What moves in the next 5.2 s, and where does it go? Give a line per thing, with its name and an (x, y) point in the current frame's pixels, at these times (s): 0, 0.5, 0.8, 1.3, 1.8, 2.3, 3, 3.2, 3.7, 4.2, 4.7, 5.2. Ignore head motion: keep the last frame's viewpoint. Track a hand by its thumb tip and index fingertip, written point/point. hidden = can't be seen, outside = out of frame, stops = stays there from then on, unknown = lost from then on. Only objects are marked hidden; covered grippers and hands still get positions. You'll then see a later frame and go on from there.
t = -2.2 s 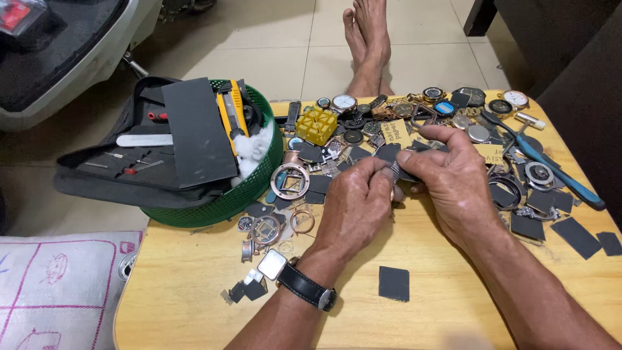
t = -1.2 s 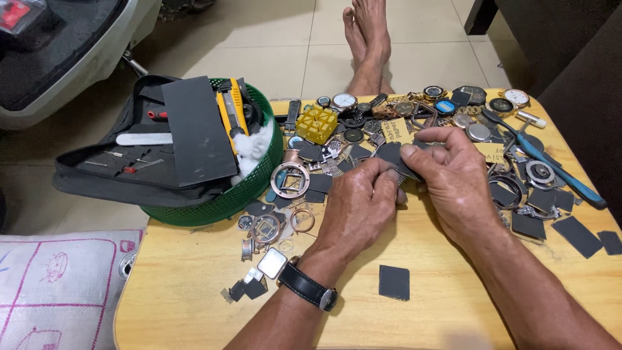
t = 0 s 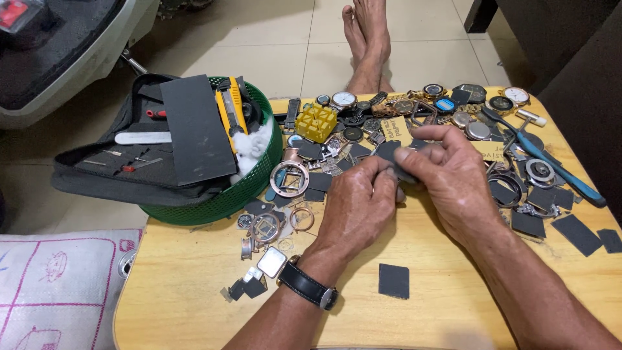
left hand: (388, 177)/(403, 181) (389, 177)/(403, 182) (383, 174)/(401, 182) (396, 182)/(406, 177) (389, 178)/(396, 147) (388, 179)/(393, 167) (389, 175)/(393, 173) stops
right hand: (400, 152)/(418, 134) (401, 152)/(417, 136) (393, 159)/(411, 137) (404, 148)/(408, 144) (391, 156)/(398, 137) (405, 149)/(408, 141) (400, 157)/(411, 137) (403, 154)/(411, 139) (412, 145)/(417, 137) (409, 147)/(415, 139) (404, 150)/(418, 134) (405, 149)/(424, 132)

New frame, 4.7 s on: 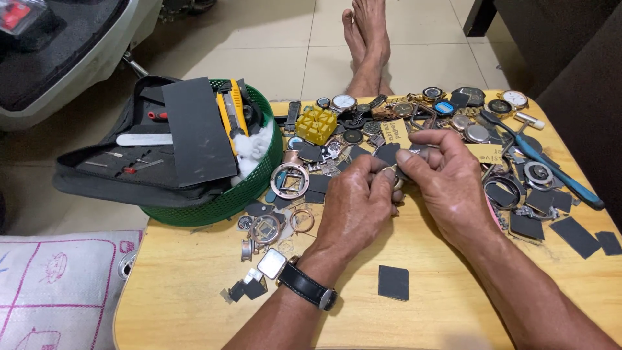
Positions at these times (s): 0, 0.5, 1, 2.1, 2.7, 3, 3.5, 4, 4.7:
left hand: (387, 175)/(394, 177) (387, 175)/(394, 175) (396, 190)/(400, 186) (390, 193)/(405, 182) (392, 187)/(407, 183) (391, 183)/(407, 186) (390, 181)/(406, 189) (387, 178)/(402, 185) (395, 179)/(407, 193)
right hand: (404, 152)/(417, 136) (405, 151)/(424, 134) (409, 146)/(421, 136) (395, 153)/(411, 134) (399, 154)/(413, 134) (397, 156)/(412, 134) (407, 149)/(418, 136) (398, 156)/(403, 145) (409, 146)/(421, 138)

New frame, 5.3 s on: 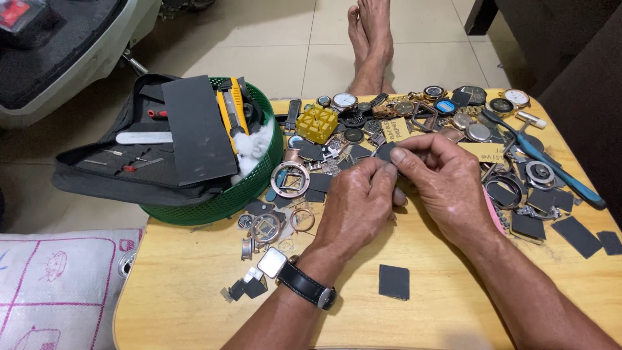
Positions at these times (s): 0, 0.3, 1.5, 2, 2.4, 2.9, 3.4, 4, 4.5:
left hand: (390, 173)/(405, 184) (393, 181)/(410, 186) (388, 181)/(407, 187) (389, 181)/(407, 189) (386, 177)/(405, 180) (390, 183)/(409, 182) (383, 175)/(402, 172) (388, 182)/(405, 177) (386, 186)/(406, 173)
right hand: (398, 154)/(404, 147) (401, 148)/(410, 138) (393, 156)/(410, 135) (400, 156)/(414, 140) (397, 156)/(413, 138) (395, 154)/(410, 147) (388, 157)/(402, 149) (399, 148)/(409, 146) (399, 149)/(403, 147)

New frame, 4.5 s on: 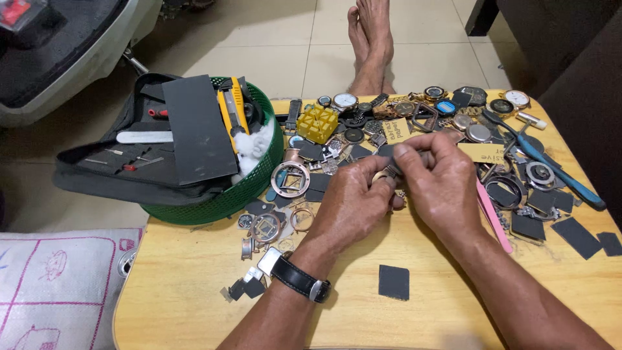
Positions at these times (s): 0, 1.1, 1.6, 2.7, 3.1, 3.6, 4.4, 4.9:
left hand: (387, 186)/(406, 173) (379, 178)/(398, 166) (378, 179)/(396, 166) (381, 179)/(400, 162) (374, 178)/(387, 157) (374, 172)/(390, 157) stops
right hand: (400, 149)/(404, 147) (389, 165)/(391, 155) (403, 154)/(405, 148) (400, 149)/(404, 142) (403, 155)/(405, 147) (400, 158)/(403, 146) (400, 155)/(404, 147) (400, 151)/(407, 145)

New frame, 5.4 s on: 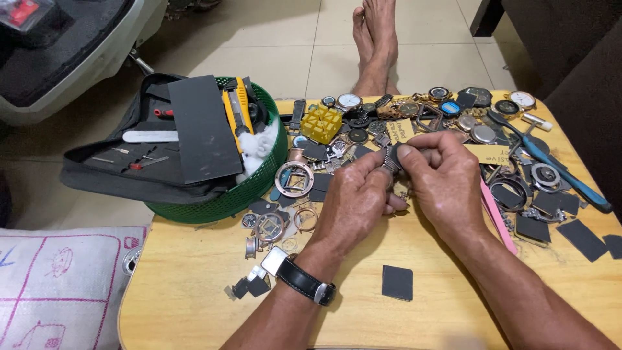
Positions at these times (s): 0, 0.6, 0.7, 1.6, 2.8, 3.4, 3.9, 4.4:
small dark sandpaper piece: (398, 155) (387, 159) (393, 155) (390, 163) (395, 152) (391, 158) (394, 152) (393, 152)
right hand: (403, 152)/(410, 144) (394, 158)/(400, 150) (398, 154)/(405, 146) (395, 160)/(396, 153) (400, 149)/(404, 142) (398, 154)/(404, 148) (401, 147)/(410, 135) (399, 148)/(403, 140)

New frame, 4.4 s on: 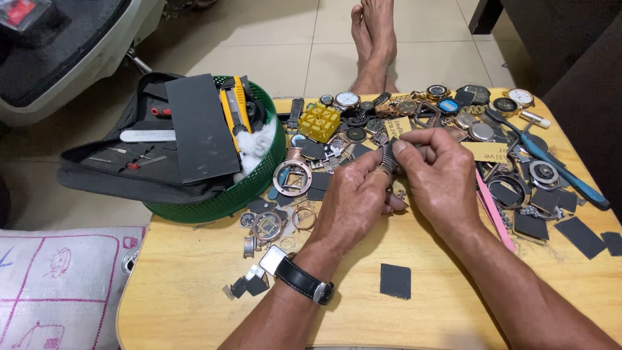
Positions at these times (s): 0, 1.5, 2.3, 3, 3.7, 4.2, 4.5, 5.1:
right hand: (400, 146)/(404, 139) (393, 152)/(392, 144) (398, 150)/(396, 144) (394, 150)/(397, 145) (392, 150)/(396, 143) (394, 151)/(399, 145) (392, 151)/(398, 146) (395, 147)/(402, 140)

